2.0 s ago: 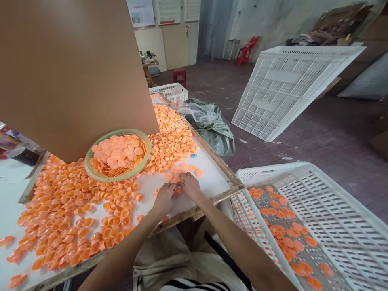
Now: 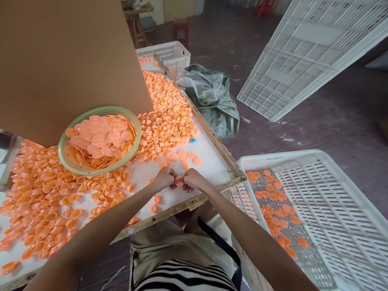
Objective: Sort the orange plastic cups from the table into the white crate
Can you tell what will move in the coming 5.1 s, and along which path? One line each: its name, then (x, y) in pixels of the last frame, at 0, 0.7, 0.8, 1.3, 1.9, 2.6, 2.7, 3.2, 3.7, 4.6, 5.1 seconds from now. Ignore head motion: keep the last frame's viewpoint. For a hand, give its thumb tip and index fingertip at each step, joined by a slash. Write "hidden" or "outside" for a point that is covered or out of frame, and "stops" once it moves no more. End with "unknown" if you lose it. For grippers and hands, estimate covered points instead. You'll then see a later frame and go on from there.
orange plastic disc: (163, 164) (167, 167) (176, 180) (174, 184) (176, 180) (177, 182) (176, 180) hidden hidden hidden hidden
orange plastic disc: hidden hidden hidden (170, 166) (170, 166) (170, 166) (170, 166) (170, 166) (186, 187) (174, 181) (173, 181)
small orange plastic cup: hidden hidden hidden (156, 183) (175, 186) (176, 186) (176, 186) hidden hidden hidden hidden
small orange plastic cup: hidden hidden hidden hidden hidden hidden hidden hidden (181, 202) (171, 189) (171, 186)
left hand: (178, 183)/(177, 182) (165, 171)/(165, 173) (174, 182)/(174, 183) (155, 183)/(156, 183) (174, 184)/(172, 184) (171, 182)/(172, 181) (172, 184)/(173, 182) (161, 183)/(158, 175) (180, 197)/(181, 199) (170, 186)/(169, 186) (168, 185)/(169, 183)
right hand: (178, 182)/(182, 186) (256, 203)/(255, 201) (217, 196)/(217, 190) (174, 187)/(177, 186) (176, 182)/(179, 183) (178, 181)/(180, 180) (176, 181)/(179, 182) (275, 201)/(279, 201) (184, 198)/(186, 192) (172, 184)/(174, 184) (174, 184)/(175, 185)

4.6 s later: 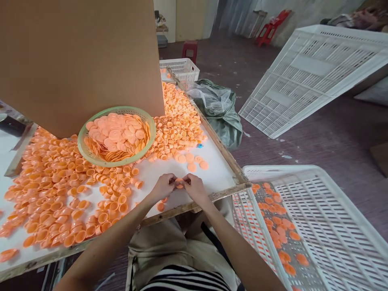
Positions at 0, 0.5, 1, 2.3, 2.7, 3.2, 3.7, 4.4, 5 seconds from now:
orange plastic disc: (204, 165) (204, 165) (204, 165) (204, 165) (204, 165) (189, 180) (172, 184) (174, 183) (204, 188)
small orange plastic cup: hidden (164, 197) (164, 197) (165, 192) (167, 189) (171, 184) (172, 188) (175, 187) hidden
left hand: (179, 183)/(177, 184) (177, 183)/(178, 181) (180, 185)/(179, 186) (169, 191)/(171, 188) (172, 193)/(179, 190) (170, 188)/(172, 181) (169, 185)/(171, 185) (172, 186)/(172, 184) (175, 188)/(175, 183)
right hand: (181, 182)/(182, 183) (183, 182)/(184, 183) (182, 187)/(186, 188) (288, 207)/(286, 207) (211, 170)/(211, 169) (189, 180)/(190, 176) (175, 184)/(175, 184) (175, 184)/(176, 186) (208, 188)/(209, 187)

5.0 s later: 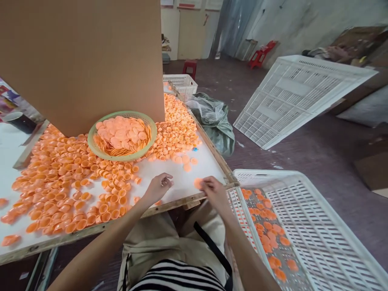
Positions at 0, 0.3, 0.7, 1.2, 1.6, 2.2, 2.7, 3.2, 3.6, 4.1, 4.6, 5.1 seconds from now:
orange plastic disc: (187, 167) (187, 167) (188, 168) (177, 190) (174, 188) (175, 187) (175, 188) hidden hidden hidden hidden hidden
orange plastic disc: hidden hidden hidden hidden hidden hidden hidden (194, 161) (191, 161) (182, 171) (166, 182) (164, 180)
small orange plastic cup: (158, 203) (158, 203) (157, 201) (171, 193) (174, 193) (176, 192) (175, 192) hidden hidden hidden hidden hidden
small orange plastic cup: hidden hidden hidden hidden hidden hidden hidden (140, 185) (162, 179) (165, 181) stops
left hand: (173, 183)/(172, 180) (163, 185)/(163, 183) (156, 204)/(157, 201) (168, 189)/(172, 191) (175, 189)/(172, 189) (172, 187)/(172, 187) (172, 188)/(173, 187) (140, 184)/(139, 185) (158, 183)/(164, 181) (164, 184)/(168, 179) (163, 184)/(164, 182) (163, 180)/(164, 181)
right hand: (202, 183)/(203, 183) (269, 211)/(272, 210) (191, 169)/(193, 168) (177, 189)/(176, 187) (176, 188)/(178, 188) (177, 188)/(177, 186) (176, 187)/(177, 186) (259, 198)/(262, 198) (189, 162)/(189, 161) (183, 169)/(184, 168) (168, 182)/(168, 182) (166, 180)/(167, 181)

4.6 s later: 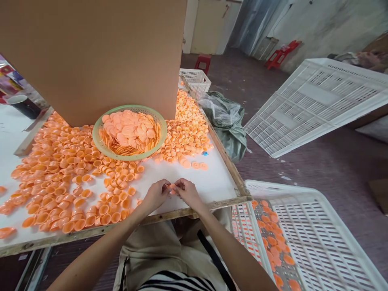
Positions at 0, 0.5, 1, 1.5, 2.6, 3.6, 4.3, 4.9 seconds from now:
handful of small orange cups: hidden hidden hidden (131, 190) (119, 196) (152, 189) (155, 186) (156, 187)
left hand: (169, 190)/(171, 187) (170, 185)/(171, 187) (170, 183)/(170, 185) (170, 188)/(170, 187) (125, 195)/(121, 184) (150, 195)/(148, 198) (146, 184)/(147, 181) (150, 181)/(154, 179)

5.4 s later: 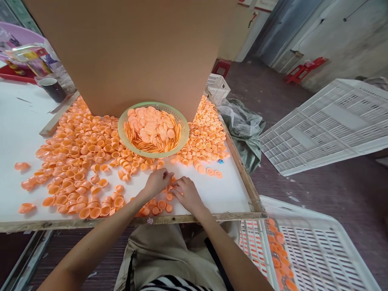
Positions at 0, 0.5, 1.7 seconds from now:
left hand: (171, 175)/(167, 180) (162, 177)/(163, 177) (161, 194)/(158, 201)
right hand: (173, 190)/(174, 187) (183, 184)/(182, 185) (191, 191)/(189, 186)

